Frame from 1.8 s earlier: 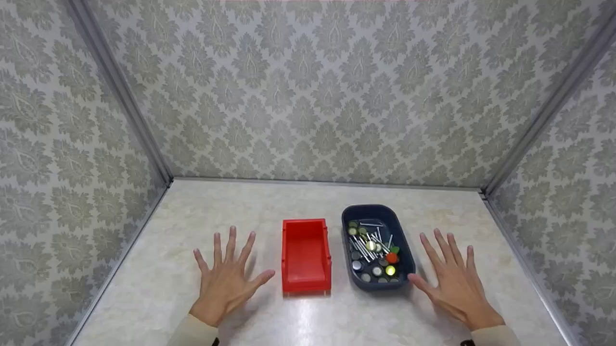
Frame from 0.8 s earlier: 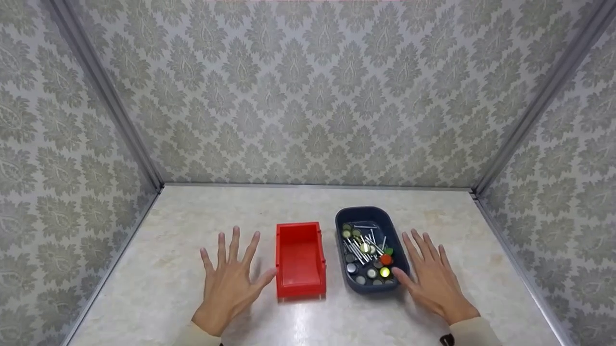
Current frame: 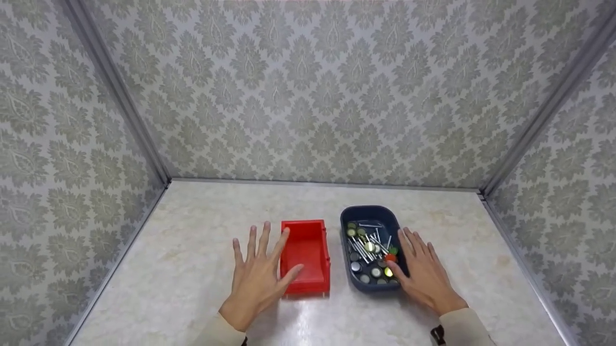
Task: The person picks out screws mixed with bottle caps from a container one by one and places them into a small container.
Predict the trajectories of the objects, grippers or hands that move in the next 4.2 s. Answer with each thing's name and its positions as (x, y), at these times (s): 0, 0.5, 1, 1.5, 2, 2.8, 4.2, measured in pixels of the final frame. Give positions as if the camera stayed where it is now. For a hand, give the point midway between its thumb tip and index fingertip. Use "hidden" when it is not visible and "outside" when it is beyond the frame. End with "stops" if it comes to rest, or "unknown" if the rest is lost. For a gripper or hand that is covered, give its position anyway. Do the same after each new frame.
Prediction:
left hand: (289, 246) (305, 248) (326, 250) (345, 252) (358, 254) (371, 252) (361, 254)

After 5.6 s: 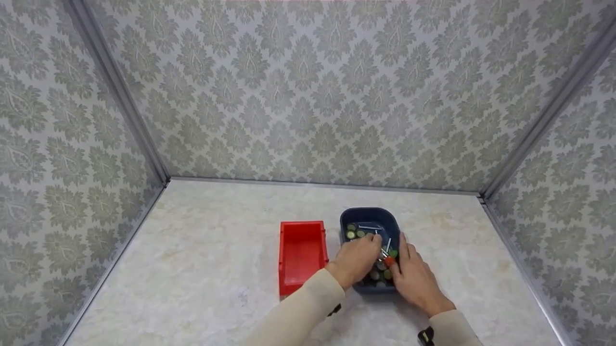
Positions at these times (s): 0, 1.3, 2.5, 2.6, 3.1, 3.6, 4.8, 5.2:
long silver screw: hidden hidden (332, 232) (329, 232) (321, 231) (315, 240) (316, 256) (316, 258)
left hand: (371, 245) (358, 242) (328, 230) (325, 229) (314, 227) (308, 234) (312, 231) (319, 223)

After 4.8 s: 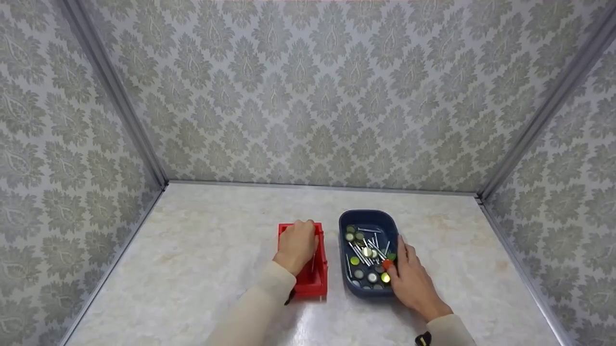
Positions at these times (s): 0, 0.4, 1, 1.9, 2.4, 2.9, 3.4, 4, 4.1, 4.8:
left hand: (310, 233) (317, 225) (341, 231) (371, 242) (375, 243) (371, 245) (372, 256) (379, 242) (377, 241) (358, 237)

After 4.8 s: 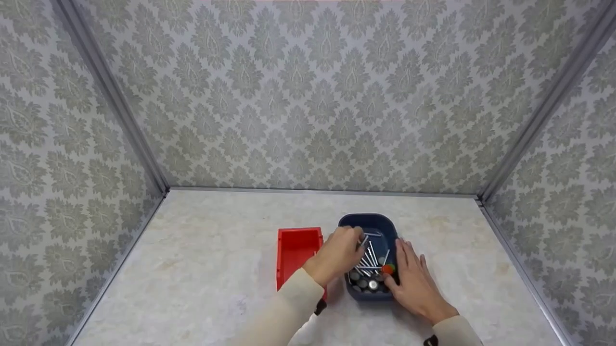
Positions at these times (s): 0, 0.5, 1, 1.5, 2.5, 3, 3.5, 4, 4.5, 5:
long silver screw: (363, 242) (337, 238) (316, 236) (308, 243) hidden hidden hidden hidden hidden (305, 264)
left hand: (357, 241) (334, 236) (314, 233) (306, 244) (309, 253) (309, 247) (316, 237) (329, 235) (346, 240) (360, 248)

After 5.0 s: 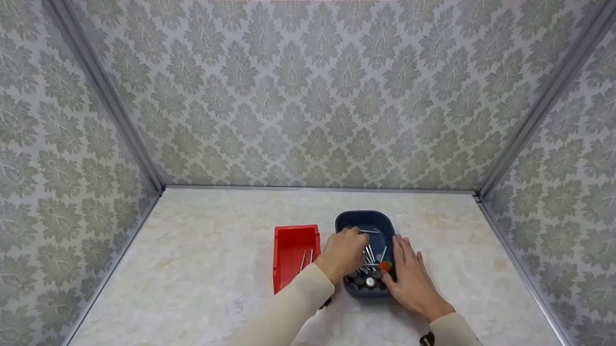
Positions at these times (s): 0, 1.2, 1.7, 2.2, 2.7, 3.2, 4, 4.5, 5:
long silver screw: hidden hidden hidden hidden hidden (367, 247) (350, 246) (332, 240) (317, 241)

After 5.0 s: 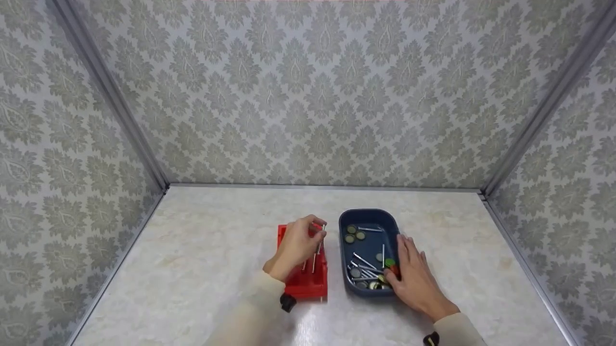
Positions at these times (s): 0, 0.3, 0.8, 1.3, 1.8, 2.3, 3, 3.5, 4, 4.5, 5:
long silver screw: (321, 239) (314, 242) (312, 247) hidden hidden hidden (309, 259) stops
left hand: (320, 227) (314, 229) (311, 236) (307, 239) (320, 225) (349, 233) (370, 246) (371, 253) (364, 262) stops

